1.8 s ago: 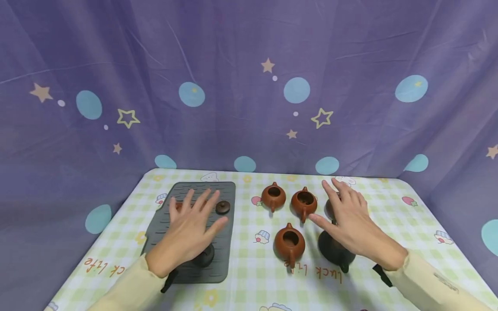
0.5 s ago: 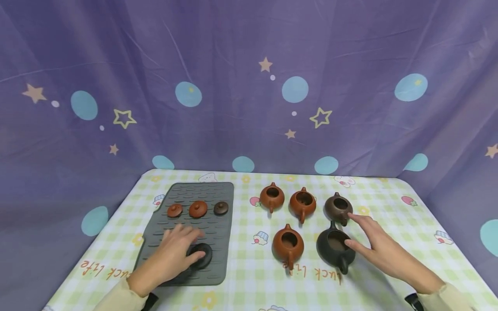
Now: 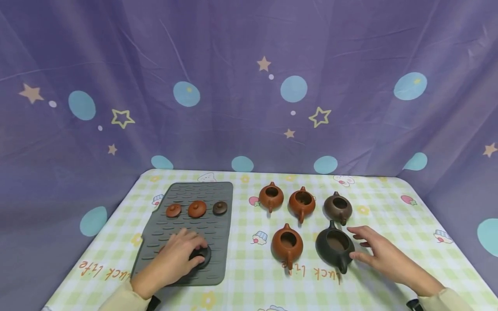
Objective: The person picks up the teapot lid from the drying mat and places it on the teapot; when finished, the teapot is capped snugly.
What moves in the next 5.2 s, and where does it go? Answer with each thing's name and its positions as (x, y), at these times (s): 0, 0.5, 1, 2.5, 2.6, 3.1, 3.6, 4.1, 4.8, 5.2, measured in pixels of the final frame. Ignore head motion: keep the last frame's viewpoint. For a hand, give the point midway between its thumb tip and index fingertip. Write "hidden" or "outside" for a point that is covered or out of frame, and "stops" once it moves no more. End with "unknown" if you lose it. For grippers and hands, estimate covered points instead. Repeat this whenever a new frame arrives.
black teapot lid: (199, 255) (199, 255) (199, 256) (227, 238) (232, 236) (262, 231) (278, 227) (296, 227) (318, 231) (327, 237)
left hand: (201, 255) (198, 254) (196, 254) (224, 237) (229, 236) (258, 230) (273, 226) (292, 225) (314, 229) (324, 236)

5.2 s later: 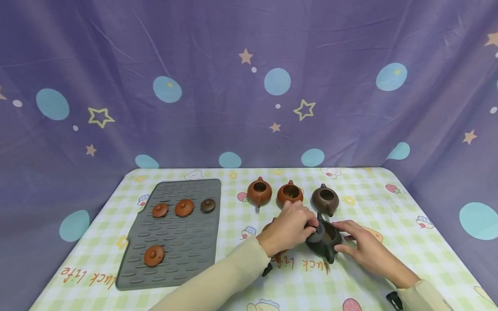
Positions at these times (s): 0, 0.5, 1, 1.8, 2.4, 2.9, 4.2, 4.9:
black teapot lid: (314, 230) (322, 231) stops
left hand: (311, 229) (319, 228) (323, 227) (324, 229) (318, 224) (279, 214) (173, 234) (152, 249)
right hand: (325, 235) (325, 235) (325, 237) (327, 237) (327, 237) (325, 228) (284, 239) (279, 238)

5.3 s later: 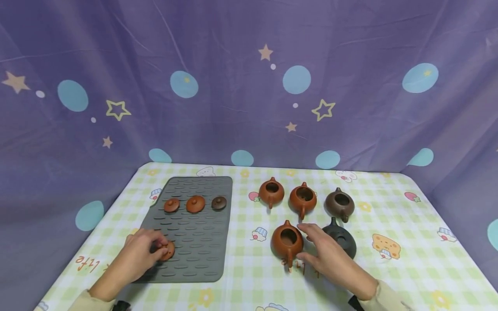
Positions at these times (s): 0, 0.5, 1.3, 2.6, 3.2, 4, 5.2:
large red clay teapot lid: (164, 250) (187, 242) (250, 231) (285, 235) stops
left hand: (163, 251) (186, 243) (247, 231) (284, 233) (284, 232) (282, 233) (239, 214)

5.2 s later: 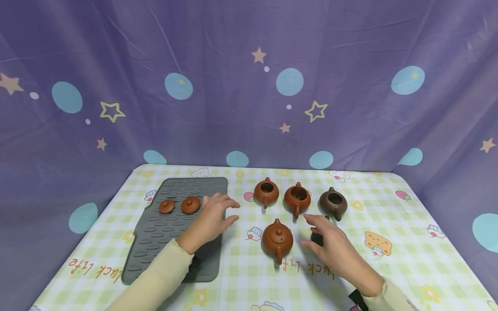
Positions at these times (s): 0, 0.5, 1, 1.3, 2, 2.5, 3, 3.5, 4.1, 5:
dark brown teapot lid: hidden (215, 204) (215, 204) (215, 203) (221, 199) (236, 194) (259, 188) (282, 181) (299, 179) (318, 186)
left hand: (234, 214) (217, 208) (212, 202) (211, 201) (216, 198) (231, 193) (254, 188) (276, 178) (295, 177) (315, 184)
right hand: (296, 230) (295, 230) (298, 229) (302, 226) (321, 219) (329, 217) (335, 213) (338, 209) (341, 205) (338, 202)

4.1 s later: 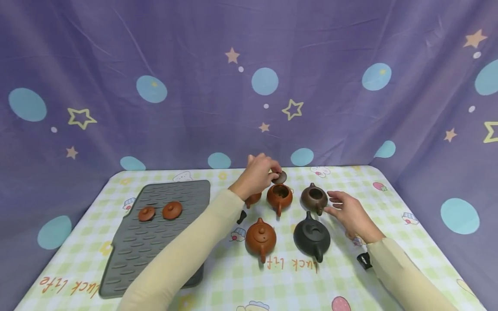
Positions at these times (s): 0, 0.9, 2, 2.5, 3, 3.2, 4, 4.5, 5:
dark brown teapot lid: (279, 177) (298, 183) (314, 195) (315, 195) (312, 195) (312, 195) (312, 195) hidden hidden
left hand: (275, 175) (295, 182) (308, 192) (310, 193) (307, 190) (295, 183) (207, 198) (172, 208) (166, 209)
right hand: (321, 200) (318, 198) (315, 198) (315, 199) (315, 198) (317, 199) (306, 195) (290, 196) (286, 196)

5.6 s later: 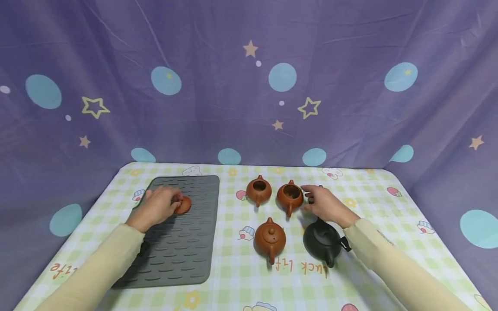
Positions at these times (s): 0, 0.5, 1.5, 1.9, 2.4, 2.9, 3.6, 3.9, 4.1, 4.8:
medium red clay teapot lid: (182, 205) (191, 203) (263, 185) (285, 186) (293, 190) (294, 190) (292, 190) (292, 190) (292, 190) hidden
left hand: (175, 203) (183, 200) (257, 183) (279, 184) (289, 186) (289, 186) (287, 184) (257, 176) (238, 178) (180, 192)
right hand: (296, 197) (294, 197) (293, 196) (293, 195) (294, 197) (294, 197) (295, 195) (294, 188) (288, 185) (261, 188)

